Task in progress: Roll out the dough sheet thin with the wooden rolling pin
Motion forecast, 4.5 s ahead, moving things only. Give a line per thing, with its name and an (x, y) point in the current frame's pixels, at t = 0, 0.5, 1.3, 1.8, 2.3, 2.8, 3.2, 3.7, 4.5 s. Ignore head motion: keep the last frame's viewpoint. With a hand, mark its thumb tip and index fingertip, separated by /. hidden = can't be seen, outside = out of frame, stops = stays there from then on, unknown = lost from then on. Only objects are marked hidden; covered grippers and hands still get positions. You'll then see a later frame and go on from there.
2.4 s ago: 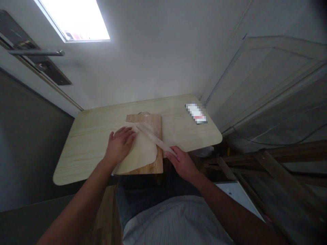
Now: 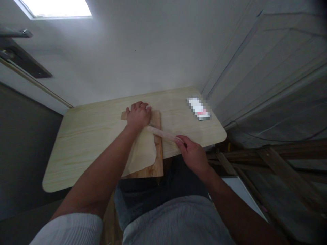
wooden rolling pin: (160, 133) (162, 128) (161, 131) (160, 139) (153, 151) (152, 152) (152, 141) (149, 130) (149, 131)
left hand: (149, 107)/(148, 106) (151, 105)/(148, 104) (149, 108)/(148, 107) (143, 120)/(143, 113) (133, 148)/(131, 134) (132, 157)/(127, 146) (133, 139)/(129, 129) (133, 119)/(131, 112) (133, 122)/(133, 117)
right hand: (177, 141)/(176, 138) (181, 131)/(181, 135) (179, 137)/(178, 135) (176, 148)/(175, 140) (170, 160)/(172, 152) (170, 156)/(171, 150) (164, 139)/(168, 132) (160, 119)/(164, 118) (161, 125)/(164, 122)

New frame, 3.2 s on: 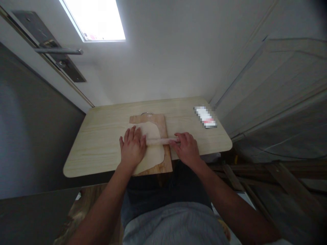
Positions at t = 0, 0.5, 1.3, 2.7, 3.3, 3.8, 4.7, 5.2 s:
wooden rolling pin: (160, 142) (157, 132) (158, 133) (160, 126) (161, 122) (162, 119) (161, 132) (160, 128)
left hand: (143, 138)/(140, 129) (145, 121)/(143, 115) (145, 123)/(144, 119) (155, 126)/(149, 117) (155, 117)/(152, 112) (156, 111)/(155, 106) (157, 140)/(150, 125) (145, 125)/(143, 124)
right hand: (171, 141)/(175, 136) (169, 123)/(172, 122) (169, 128)/(172, 126) (173, 127)/(175, 120) (172, 128)/(175, 119) (173, 127)/(177, 118) (171, 134)/(173, 131) (171, 128)/(172, 128)

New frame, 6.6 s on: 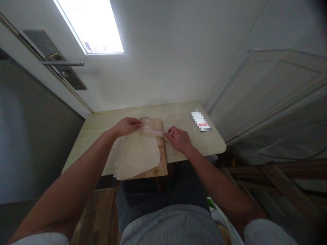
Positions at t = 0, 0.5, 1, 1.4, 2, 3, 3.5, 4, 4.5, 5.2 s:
wooden rolling pin: (160, 133) (157, 129) (156, 123) (161, 127) (159, 139) (145, 157) (147, 162) (151, 160) (146, 167) (154, 161)
left hand: (141, 126)/(142, 126) (140, 124)/(141, 124) (136, 121)/(137, 121) (142, 124)/(139, 119) (142, 157)/(132, 144) (122, 146)/(124, 142) (144, 136)/(146, 129) (146, 127)/(147, 125) (139, 139)/(142, 132) (142, 129)/(144, 124)
right hand: (164, 133)/(168, 134) (164, 131)/(169, 129) (167, 119)/(173, 127) (174, 125)/(180, 136) (169, 143)/(174, 147) (159, 164)/(162, 165) (158, 169)/(160, 170) (160, 167)/(161, 166) (151, 185)/(154, 175) (160, 175)/(161, 167)

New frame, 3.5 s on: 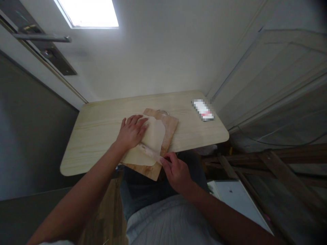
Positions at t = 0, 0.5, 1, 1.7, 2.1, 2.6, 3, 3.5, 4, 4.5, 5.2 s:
wooden rolling pin: (150, 153) (154, 151) (150, 158) (158, 152) (169, 141) (159, 146) (152, 150) (153, 147) (153, 136) (153, 139) (154, 132)
wooden cutting board with metal handle: (151, 141) (151, 141) (151, 141) (151, 141) (149, 139) (144, 136) (140, 136) stops
left hand: (146, 127)/(147, 120) (148, 118)/(148, 115) (141, 129)/(143, 123) (144, 119)/(145, 114) (140, 155)/(139, 140) (160, 166)/(151, 147) (128, 138)/(128, 134) (138, 130)/(138, 123) (138, 116)/(137, 110) (137, 134)/(136, 125) (140, 120)/(139, 111)
right hand: (163, 160)/(164, 160) (165, 158)/(165, 157) (156, 176)/(159, 166) (165, 166)/(165, 157) (177, 158)/(177, 152) (170, 161)/(168, 153) (166, 161)/(163, 153) (168, 154)/(167, 146) (170, 133)/(174, 133) (173, 139)/(174, 138) (171, 124)/(174, 120)

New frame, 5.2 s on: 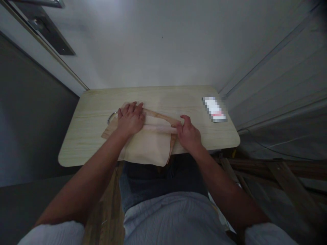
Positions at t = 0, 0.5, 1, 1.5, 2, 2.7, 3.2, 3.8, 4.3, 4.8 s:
wooden rolling pin: (158, 129) (157, 136) (160, 125) (159, 127) (160, 127) (158, 136) (158, 142) (159, 134) (159, 131) (159, 134)
pale dough sheet: (146, 140) (146, 140) (146, 140) (146, 140) (146, 140) (146, 140) (137, 143) stops
wooden cutting board with metal handle: (142, 131) (142, 131) (142, 131) (142, 131) (142, 131) (143, 132) (143, 139) stops
left hand: (144, 115)/(143, 104) (141, 126)/(140, 113) (145, 108)/(144, 99) (145, 109)/(142, 101) (144, 107)/(144, 106) (126, 113)/(130, 113) (137, 112)/(141, 111) (149, 121)/(144, 110) (150, 119)/(147, 109) (147, 130)/(141, 116)
right hand: (178, 123)/(181, 118) (179, 140)/(180, 130) (179, 119)/(178, 111) (179, 121)/(179, 113) (178, 121)/(178, 115) (174, 146)/(176, 138) (177, 146)/(177, 139) (169, 132)/(176, 125) (171, 126)/(174, 124) (172, 131)/(174, 127)

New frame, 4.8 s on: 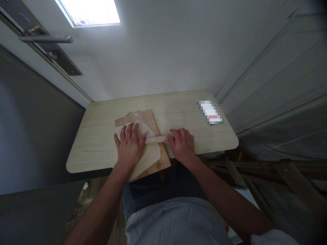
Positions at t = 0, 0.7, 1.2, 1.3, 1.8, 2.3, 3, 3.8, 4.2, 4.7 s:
wooden rolling pin: (156, 139) (157, 136) (158, 135) (160, 132) (158, 137) (157, 143) (157, 144) (165, 137) (157, 147) (167, 132)
left hand: (144, 136)/(139, 124) (148, 127)/(143, 116) (149, 120)/(146, 112) (152, 116)/(149, 108) (149, 121)/(147, 114) (148, 124)/(148, 116) (149, 128)/(146, 117) (161, 114)/(156, 105) (148, 132)/(145, 120) (163, 112)/(158, 105)
right hand: (168, 136)/(171, 131) (170, 132)/(169, 129) (170, 132)/(171, 126) (172, 127)/(172, 122) (168, 139)/(168, 137) (164, 151)/(167, 144) (165, 152)/(165, 144) (175, 135)/(174, 131) (167, 157)/(164, 146) (178, 129)/(177, 124)

